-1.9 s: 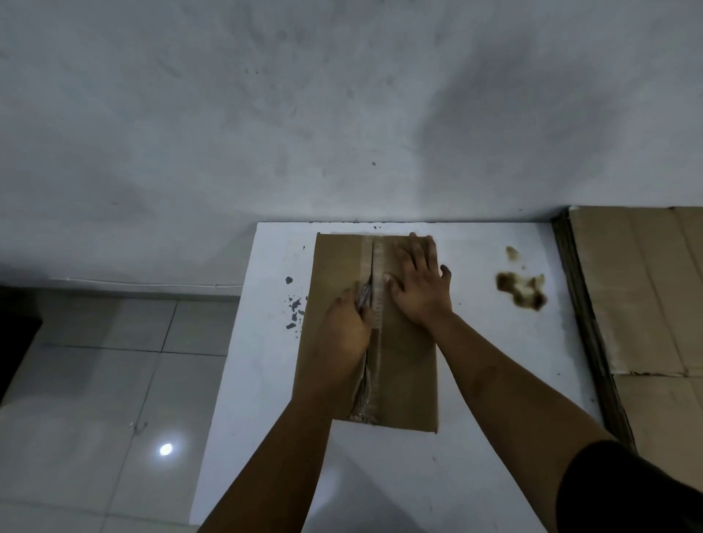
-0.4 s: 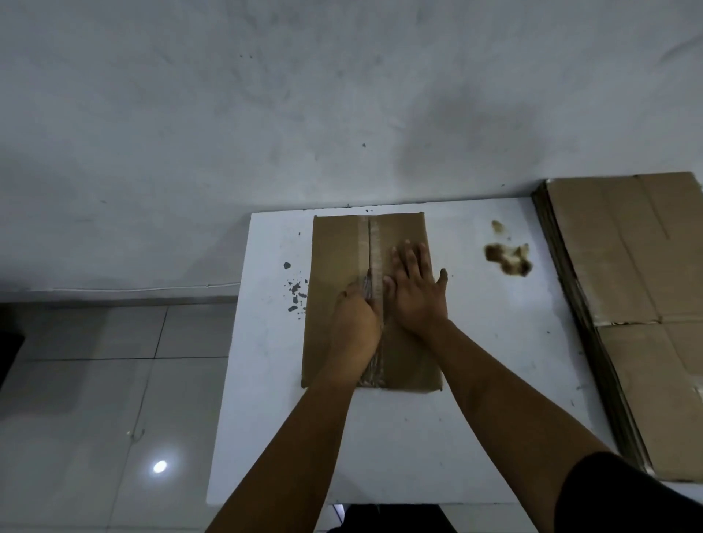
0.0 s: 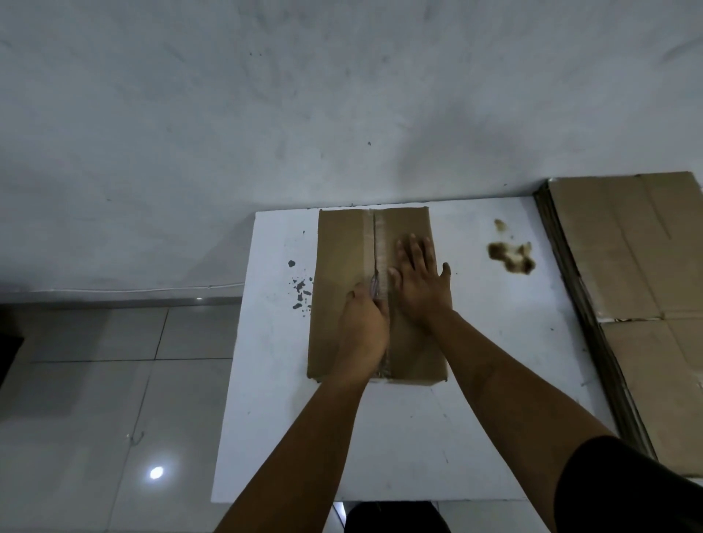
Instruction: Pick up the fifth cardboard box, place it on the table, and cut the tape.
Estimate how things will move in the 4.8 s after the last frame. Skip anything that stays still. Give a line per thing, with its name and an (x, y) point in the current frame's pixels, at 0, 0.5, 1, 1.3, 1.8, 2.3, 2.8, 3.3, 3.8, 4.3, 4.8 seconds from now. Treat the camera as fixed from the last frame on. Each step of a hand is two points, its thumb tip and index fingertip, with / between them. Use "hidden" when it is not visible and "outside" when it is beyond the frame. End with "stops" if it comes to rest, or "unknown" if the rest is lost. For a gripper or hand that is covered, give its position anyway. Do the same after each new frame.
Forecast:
pink utility knife: (375, 290) (373, 272) (374, 278) (371, 280) (371, 290) (366, 281) (373, 269) (372, 288) (373, 303) (372, 346) (362, 395)
left hand: (379, 289)/(372, 290) (383, 275)/(369, 265) (382, 287)/(370, 277) (380, 291)/(368, 277) (364, 284)/(383, 284) (361, 257)/(378, 280) (374, 264)/(373, 267) (371, 285)/(369, 285) (375, 297)/(378, 310) (372, 343)/(376, 343) (366, 391)/(364, 392)
right hand: (394, 268)/(403, 241) (394, 268)/(403, 243) (393, 269)/(401, 245) (394, 268)/(401, 244) (394, 268)/(402, 243) (393, 268)/(402, 244) (393, 270)/(402, 247) (394, 271)/(403, 248) (400, 327)/(394, 299) stops

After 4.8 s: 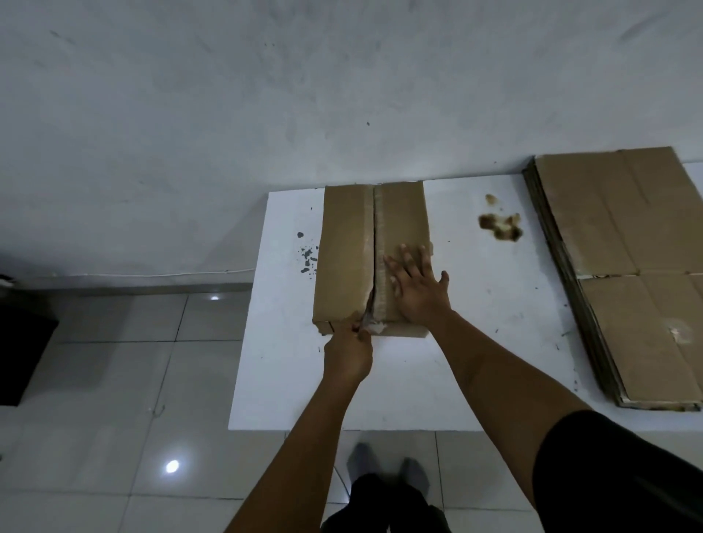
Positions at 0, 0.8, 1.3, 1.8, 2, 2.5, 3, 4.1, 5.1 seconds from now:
pink utility knife: (358, 331) (351, 344) (349, 345) (347, 346) (346, 345) (347, 341) (348, 340) (345, 349) (349, 338)
left hand: (362, 326)/(361, 329) (355, 348)/(347, 337) (353, 354)/(342, 339) (350, 351)/(342, 331) (349, 352)/(342, 332) (349, 346)/(343, 331) (351, 352)/(343, 336) (352, 352)/(341, 343) (355, 347)/(343, 334)
right hand: (394, 278)/(389, 256) (394, 295)/(394, 270) (383, 308)/(397, 275) (365, 287)/(368, 278) (356, 286)/(364, 285) (356, 284)/(363, 285) (357, 283)/(363, 286) (359, 289)/(362, 290) (371, 295)/(367, 278)

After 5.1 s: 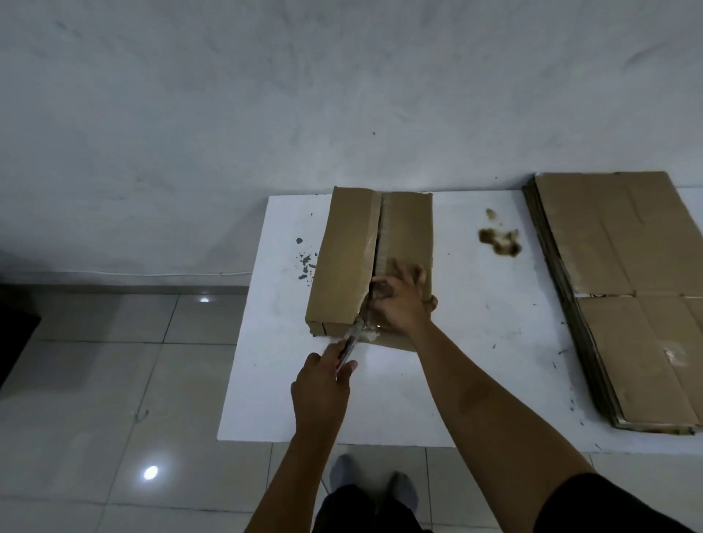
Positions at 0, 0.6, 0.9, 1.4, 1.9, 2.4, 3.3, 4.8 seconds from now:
pink utility knife: (347, 348) (319, 325) (333, 344) (340, 342) (351, 342) (352, 342) (358, 354) (436, 197)
left hand: (353, 358)/(341, 344) (324, 325)/(327, 321) (326, 343)/(335, 340) (337, 342)/(343, 340) (348, 342)/(355, 346) (348, 345)/(349, 343) (351, 364)/(353, 361) (391, 291)/(362, 264)
right hand: (370, 305)/(367, 288) (365, 300)/(395, 270) (367, 303)/(391, 271) (365, 302)/(391, 271) (365, 303)/(388, 273) (360, 303)/(396, 272) (363, 292)/(394, 273) (435, 198)/(434, 210)

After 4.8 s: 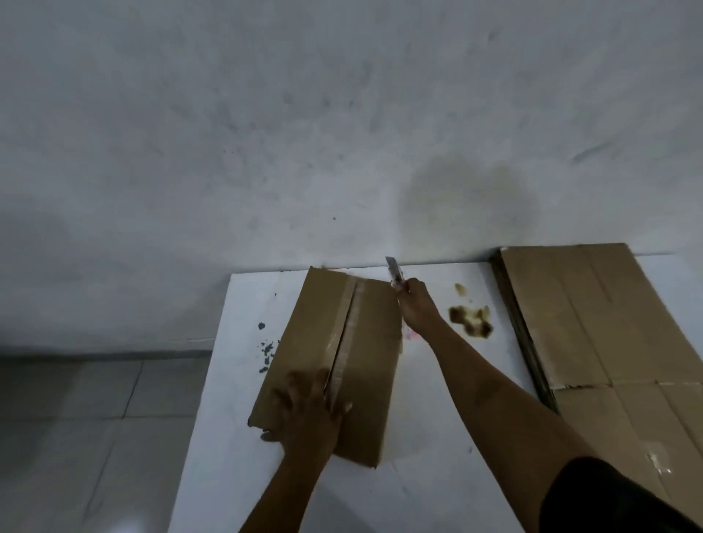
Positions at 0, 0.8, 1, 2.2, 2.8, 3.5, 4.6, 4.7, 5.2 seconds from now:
cardboard box: (333, 363) (343, 383) (318, 382) (321, 367) (328, 366) (321, 365) (316, 364) stops
pink utility knife: (400, 286) (458, 372) (437, 399) (410, 370) (425, 387) (433, 404) (420, 401) (418, 401) (409, 411)
left hand: (354, 400)/(323, 366) (404, 381)/(373, 353) (419, 394)/(399, 365) (390, 412)/(380, 368) (385, 402)/(384, 388) (381, 372)/(378, 359) (378, 382)/(393, 333) (378, 380)/(392, 333) (387, 362)/(389, 339)
right hand: (399, 288)/(399, 298) (453, 367)/(450, 377) (435, 389)/(428, 399) (408, 373)/(410, 377) (425, 388)/(423, 388) (432, 401)/(430, 415) (416, 400)/(410, 406) (414, 401)/(409, 408) (411, 413)/(405, 417)

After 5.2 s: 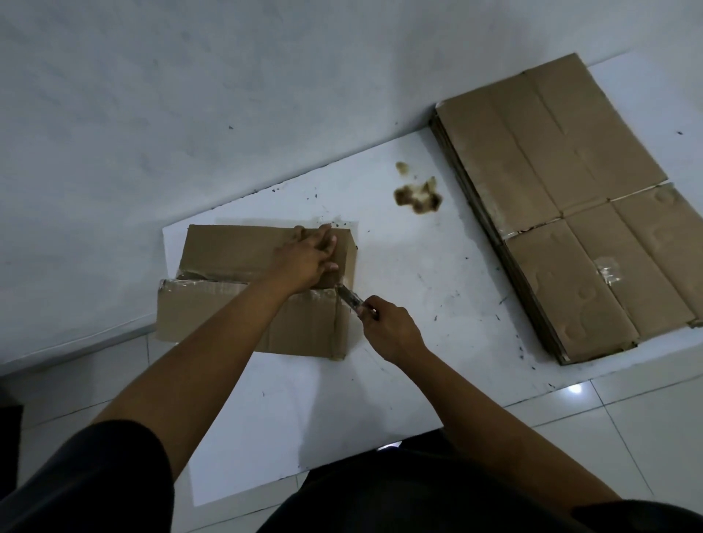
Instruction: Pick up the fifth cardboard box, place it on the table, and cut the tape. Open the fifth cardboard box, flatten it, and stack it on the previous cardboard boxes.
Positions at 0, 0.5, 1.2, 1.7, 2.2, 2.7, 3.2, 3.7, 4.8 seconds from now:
cardboard box: (259, 290) (257, 290) (257, 296) (258, 296) (260, 304) (257, 304) (262, 308) (249, 322) (250, 341)
pink utility knife: (358, 304) (400, 318) (401, 326) (400, 322) (383, 309) (378, 323) stops
left hand: (334, 266)/(334, 243) (335, 263)/(334, 242) (335, 265)/(332, 239) (336, 265)/(333, 239) (310, 274)/(295, 246) (269, 293)/(212, 284) (244, 322)/(203, 280) (172, 336)/(145, 297) (210, 348)/(180, 315)
right hand: (363, 305)/(361, 311) (399, 314)/(395, 322) (408, 329)/(421, 306) (410, 363)/(406, 326) (380, 309)/(384, 279) (297, 307)/(322, 249) (359, 258)/(359, 274) (283, 325)/(316, 270) (304, 395)/(312, 296)

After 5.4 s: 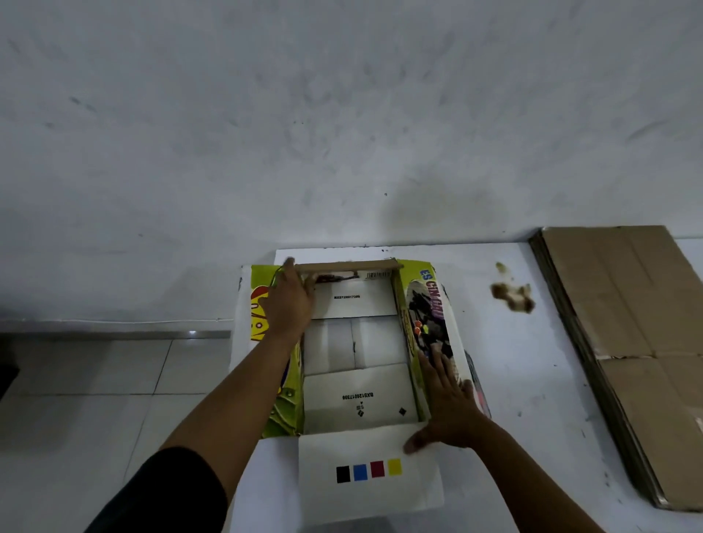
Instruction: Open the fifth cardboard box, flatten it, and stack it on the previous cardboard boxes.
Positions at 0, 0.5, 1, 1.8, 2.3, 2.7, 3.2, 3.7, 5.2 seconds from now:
cardboard box: (354, 365) (356, 353) (355, 347) (355, 343) (337, 341) (325, 350) (332, 350) (346, 344) (345, 349)
left hand: (314, 276)/(291, 264) (346, 267)/(323, 246) (360, 281)/(336, 261) (351, 235)/(340, 240) (312, 238)/(312, 206) (344, 240)/(279, 209) (333, 257)/(280, 214) (343, 260)/(288, 209) (272, 293)/(266, 249)
right hand: (403, 450)/(423, 351) (410, 384)/(423, 350) (454, 323)/(449, 339) (409, 283)/(407, 301) (403, 278)/(388, 286) (346, 293)/(332, 272) (404, 316)/(393, 325) (388, 315)/(382, 331) (388, 274)/(386, 261)

